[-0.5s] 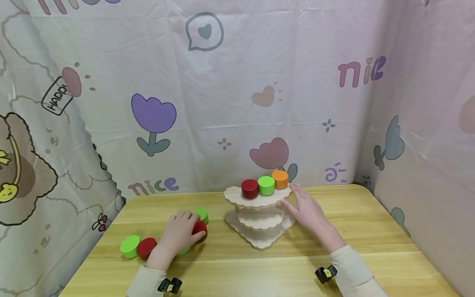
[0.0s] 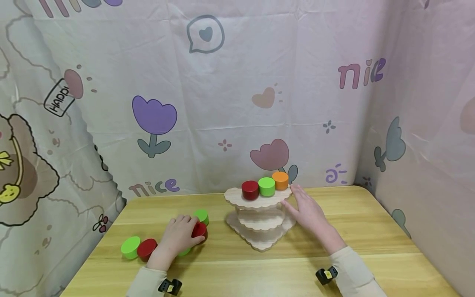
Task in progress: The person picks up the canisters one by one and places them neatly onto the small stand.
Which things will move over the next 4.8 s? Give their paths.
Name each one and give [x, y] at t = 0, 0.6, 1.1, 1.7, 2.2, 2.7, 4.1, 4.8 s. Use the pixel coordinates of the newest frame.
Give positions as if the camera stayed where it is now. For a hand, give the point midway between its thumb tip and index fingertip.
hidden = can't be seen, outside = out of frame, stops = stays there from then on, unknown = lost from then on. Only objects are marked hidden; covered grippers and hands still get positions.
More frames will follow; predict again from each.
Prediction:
dark red round canister: [199, 231] [199, 230] [202, 227] [208, 215] [215, 204] [223, 196] [234, 186] [235, 186]
left hand: [196, 233] [196, 232] [197, 228] [204, 216] [211, 204] [219, 197] [231, 186] [231, 186]

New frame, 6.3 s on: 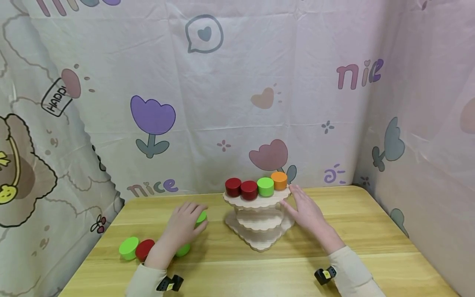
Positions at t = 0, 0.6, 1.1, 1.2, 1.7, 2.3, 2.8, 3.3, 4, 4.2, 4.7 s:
green round canister: [182, 247] [182, 247] [182, 243] [182, 242] [183, 243] [187, 242] [198, 236] [211, 229] [232, 223] [238, 224] [253, 224]
left hand: [201, 216] [186, 236] [180, 245] [179, 245] [178, 245] [183, 242] [195, 237] [207, 230] [229, 225] [235, 225] [250, 226]

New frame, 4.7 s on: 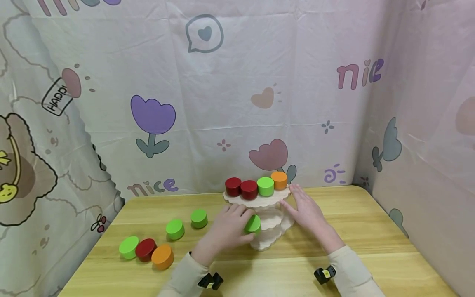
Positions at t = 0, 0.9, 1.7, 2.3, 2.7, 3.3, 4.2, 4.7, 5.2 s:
green round canister: [252, 224] [267, 224] [271, 219] stops
left hand: [250, 226] [265, 228] [267, 224] [267, 220] [266, 218] [261, 225] [217, 237] [191, 246] [169, 251]

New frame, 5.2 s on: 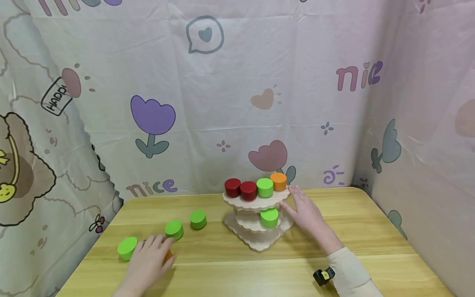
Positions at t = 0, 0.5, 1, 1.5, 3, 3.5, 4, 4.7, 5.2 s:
orange round canister: [165, 257] [163, 257] [165, 257] [172, 254] [223, 230] [237, 223] [245, 223] [249, 221] [251, 219]
left hand: [168, 252] [161, 257] [162, 259] [171, 256] [223, 232] [237, 225] [244, 226] [247, 226] [249, 223]

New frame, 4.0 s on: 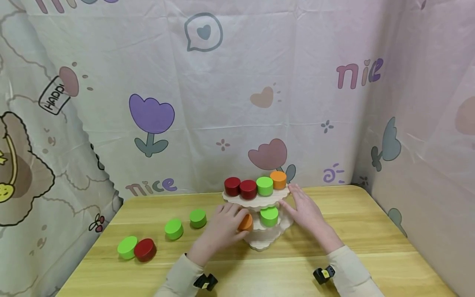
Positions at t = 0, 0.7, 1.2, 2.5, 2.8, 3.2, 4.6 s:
left hand: [244, 225] [247, 225] [249, 222] [217, 220] [208, 216] [200, 215] [193, 218]

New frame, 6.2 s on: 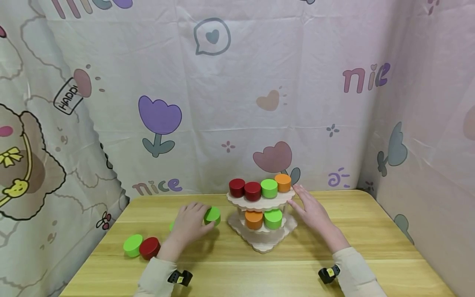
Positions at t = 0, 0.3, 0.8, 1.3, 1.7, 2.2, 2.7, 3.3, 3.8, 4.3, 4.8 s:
green round canister: [212, 215] [217, 215] [229, 221] [242, 231] [254, 238] [268, 243] [276, 245] [279, 245] [279, 243] [282, 238] [286, 231]
left hand: [207, 216] [212, 217] [224, 224] [238, 233] [250, 241] [264, 247] [272, 248] [275, 249] [274, 249] [275, 243] [282, 239]

